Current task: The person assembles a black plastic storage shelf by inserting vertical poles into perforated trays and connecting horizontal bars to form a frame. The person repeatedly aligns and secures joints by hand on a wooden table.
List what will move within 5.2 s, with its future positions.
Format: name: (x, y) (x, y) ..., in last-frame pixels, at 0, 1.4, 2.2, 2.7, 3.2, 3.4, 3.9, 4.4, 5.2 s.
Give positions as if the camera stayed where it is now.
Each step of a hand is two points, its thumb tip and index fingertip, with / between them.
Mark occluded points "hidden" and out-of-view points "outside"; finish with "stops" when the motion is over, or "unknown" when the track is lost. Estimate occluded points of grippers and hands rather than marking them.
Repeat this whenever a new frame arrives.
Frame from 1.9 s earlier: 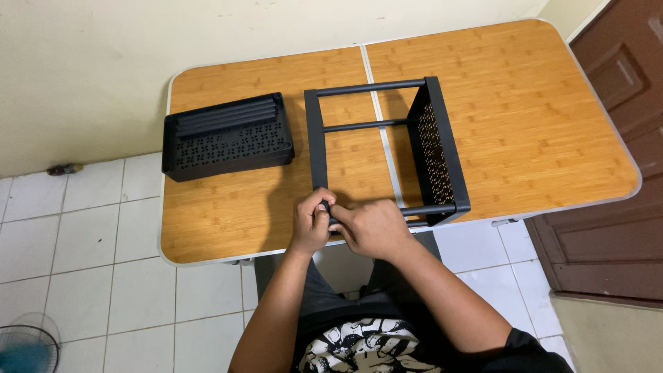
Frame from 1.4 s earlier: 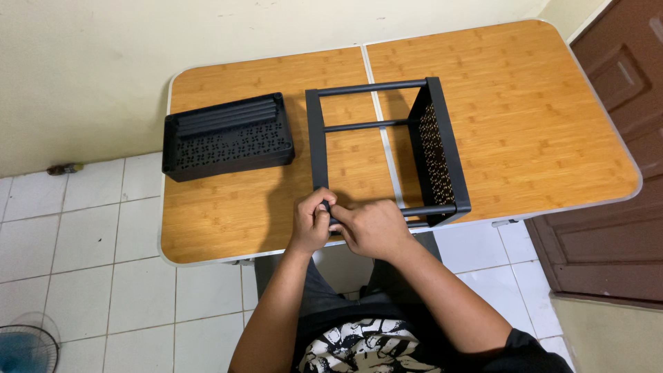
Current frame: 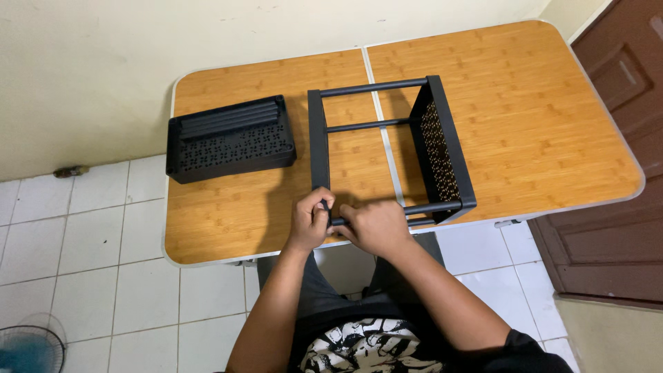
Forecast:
left hand: (319, 206)/(328, 206) (320, 202)/(306, 181) (320, 202)/(307, 179) (324, 203)/(313, 183) (337, 210)/(315, 185) (335, 209)/(309, 180) (330, 205)/(322, 198) (333, 206)/(326, 196) (342, 216)/(329, 209)
right hand: (332, 234)/(348, 218) (421, 181)/(431, 182) (425, 179)/(431, 180) (427, 179)/(434, 181) (427, 177)/(442, 193) (431, 174)/(446, 193) (448, 165)/(454, 183) (463, 161)/(455, 170) (429, 202)/(454, 188)

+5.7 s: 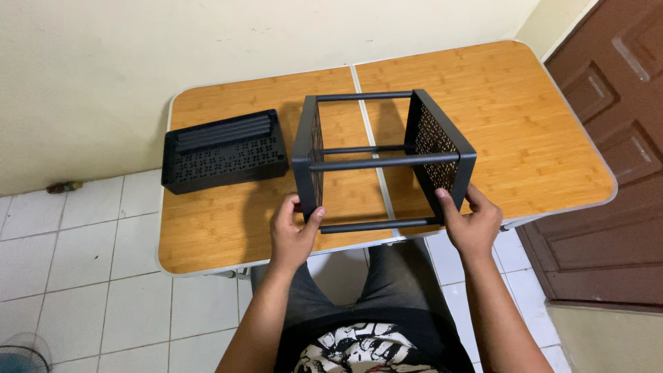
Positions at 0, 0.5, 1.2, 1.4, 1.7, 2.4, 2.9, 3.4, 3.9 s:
left hand: (324, 208)/(314, 202) (308, 211)/(296, 173) (320, 220)/(311, 208) (322, 227)/(315, 219) (326, 236)/(318, 229) (321, 232)/(312, 225) (323, 230)/(315, 224) (322, 220)/(318, 214) (321, 213)/(318, 216)
right hand: (441, 191)/(454, 182) (479, 188)/(481, 166) (424, 201)/(435, 193) (420, 206)/(430, 198) (411, 220)/(419, 217) (426, 216)/(434, 201) (432, 211)/(441, 193) (433, 201)/(452, 172) (432, 196)/(454, 162)

